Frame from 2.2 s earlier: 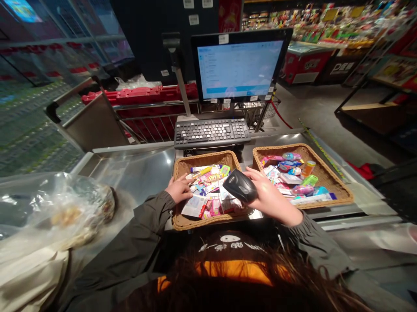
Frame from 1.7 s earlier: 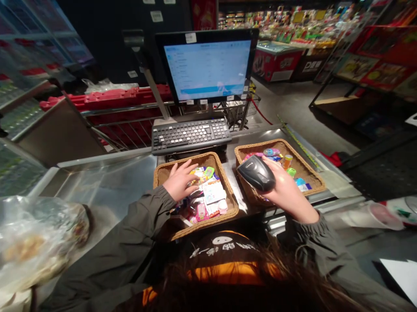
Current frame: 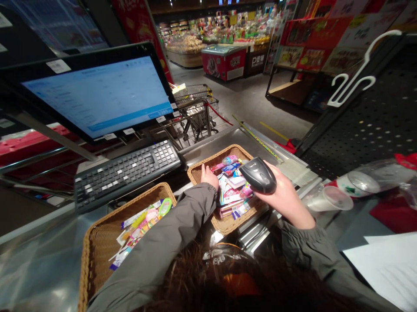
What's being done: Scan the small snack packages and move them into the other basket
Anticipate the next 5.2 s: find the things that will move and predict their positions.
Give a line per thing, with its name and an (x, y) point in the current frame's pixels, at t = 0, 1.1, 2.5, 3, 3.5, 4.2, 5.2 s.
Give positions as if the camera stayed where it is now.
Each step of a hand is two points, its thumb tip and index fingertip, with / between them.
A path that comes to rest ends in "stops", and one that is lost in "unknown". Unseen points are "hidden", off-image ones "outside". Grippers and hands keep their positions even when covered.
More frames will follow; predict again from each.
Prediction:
black handheld barcode scanner: (258, 175) (169, 227) (131, 252) (145, 240) (232, 193) (283, 181) (278, 177)
white candy stick pack with purple ends: (222, 185) (149, 197) (128, 217) (133, 219) stops
left hand: (219, 181)/(220, 180) (113, 225)/(109, 226) (96, 234)/(100, 237) (119, 264)/(111, 257) (149, 241)/(149, 233) (249, 199)/(244, 185) (243, 192)/(244, 188)
right hand: (251, 187)/(254, 164) (173, 240)/(155, 222) (136, 268)/(122, 251) (153, 256)/(135, 234) (226, 209)/(226, 178) (273, 191)/(282, 167) (270, 187)/(275, 166)

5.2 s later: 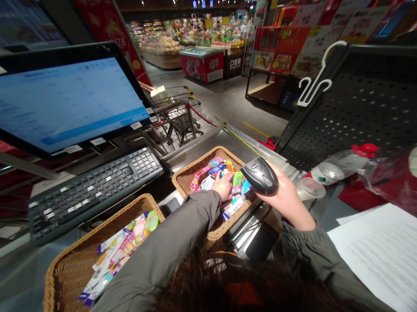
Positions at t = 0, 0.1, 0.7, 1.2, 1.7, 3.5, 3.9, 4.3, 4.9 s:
black handheld barcode scanner: (260, 177) (260, 176) (229, 185) (93, 243) (53, 283) hidden (239, 181) (262, 173) (259, 170)
small pink candy container: (235, 191) (234, 190) (197, 161) (33, 194) outside (134, 235) hidden hidden hidden
left hand: (231, 193)/(231, 189) (230, 194)/(229, 189) (191, 170)/(190, 161) (27, 214)/(19, 198) outside (134, 242)/(134, 232) (203, 207)/(203, 191) (226, 190)/(228, 182) (219, 178)/(220, 178)
right hand: (254, 187)/(257, 166) (253, 187)/(255, 166) (223, 198)/(223, 172) (105, 262)/(74, 243) (73, 303)/(28, 280) unknown

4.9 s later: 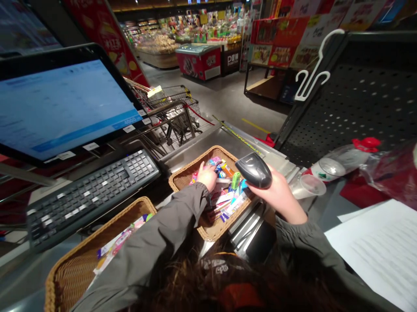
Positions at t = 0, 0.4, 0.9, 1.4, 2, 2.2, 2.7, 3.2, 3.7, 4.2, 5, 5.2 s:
black handheld barcode scanner: (254, 171) (221, 182) (108, 252) (56, 305) (60, 309) (63, 311) (75, 303) (131, 258) (174, 228) (237, 178) (239, 165) (241, 167)
flat white and lilac candy box: (218, 184) (179, 173) (75, 218) (20, 251) (24, 256) (24, 259) (47, 258) (125, 255) (135, 253) stops
small orange candy bottle: (227, 171) (227, 171) (227, 171) (227, 171) (227, 171) (227, 171) (227, 171) (227, 171) (227, 171) (227, 171) (226, 182) (225, 179)
left hand: (217, 178)/(217, 179) (162, 187)/(168, 186) (28, 267)/(37, 269) outside outside outside outside (102, 276)/(112, 270) (124, 279)/(123, 285) (193, 218)/(189, 206) (225, 192)/(220, 187) (223, 184)/(218, 182)
right hand: (247, 182)/(248, 164) (216, 196)/(215, 171) (116, 269)/(89, 240) outside/(28, 297) outside outside outside/(53, 310) (136, 278)/(127, 262) (174, 246)/(173, 230) (229, 194)/(235, 181) (232, 177)/(234, 165) (233, 178)/(236, 167)

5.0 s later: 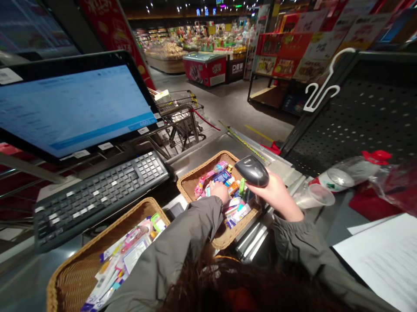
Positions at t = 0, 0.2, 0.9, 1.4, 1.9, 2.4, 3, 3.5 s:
black handheld barcode scanner: (252, 172) (254, 173) (242, 181) (199, 212) (105, 272) (101, 281) (114, 291) (136, 271)
small orange candy bottle: (233, 187) (232, 184) (206, 171) (145, 175) (52, 215) (30, 242) (92, 289) outside
left hand: (232, 197)/(226, 192) (231, 190)/(225, 187) (201, 175)/(200, 166) (141, 181)/(139, 168) (53, 221)/(54, 202) (34, 250)/(36, 228) (84, 300)/(88, 278) outside/(112, 295)
right hand: (245, 183)/(247, 171) (247, 184)/(248, 173) (235, 197)/(237, 178) (195, 229)/(189, 199) (107, 294)/(84, 259) (104, 307)/(86, 270) outside/(107, 288) (135, 298)/(134, 267)

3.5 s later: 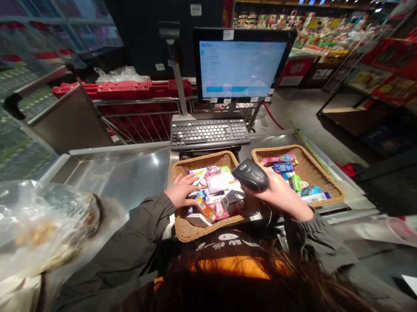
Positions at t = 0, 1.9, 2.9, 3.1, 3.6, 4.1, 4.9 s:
black handheld barcode scanner: (251, 176) (346, 173) (353, 174) (357, 174) (317, 165) (257, 156) (251, 167)
flat light-blue and pink snack pack: hidden hidden (278, 173) (288, 166) (267, 136) (223, 120) (217, 133)
left hand: (197, 204)/(200, 191) (280, 183)/(276, 179) (283, 184)/(277, 177) (288, 171)/(285, 162) (261, 142)/(266, 130) (210, 132)/(213, 117) (206, 145)/(205, 131)
right hand: (249, 188)/(247, 174) (338, 180)/(337, 172) (345, 181)/(345, 170) (346, 181)/(347, 170) (310, 174)/(311, 155) (255, 168)/(250, 143) (248, 178)/(243, 157)

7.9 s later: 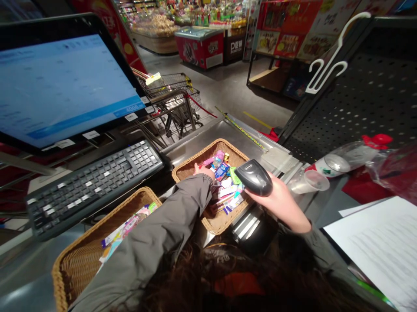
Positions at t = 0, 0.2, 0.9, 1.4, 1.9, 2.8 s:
black handheld barcode scanner: (253, 178) (250, 181) (162, 259) outside outside (165, 281)
white candy stick pack with purple ends: hidden (210, 175) (125, 204) (65, 251) (80, 251) (90, 264)
left hand: (217, 181)/(214, 178) (207, 181)/(208, 176) (97, 232)/(102, 233) (22, 293)/(36, 288) (50, 284)/(55, 286) (141, 259)/(144, 250)
right hand: (246, 190)/(247, 173) (241, 194)/(242, 177) (168, 272)/(145, 245) outside outside (169, 300)/(157, 280)

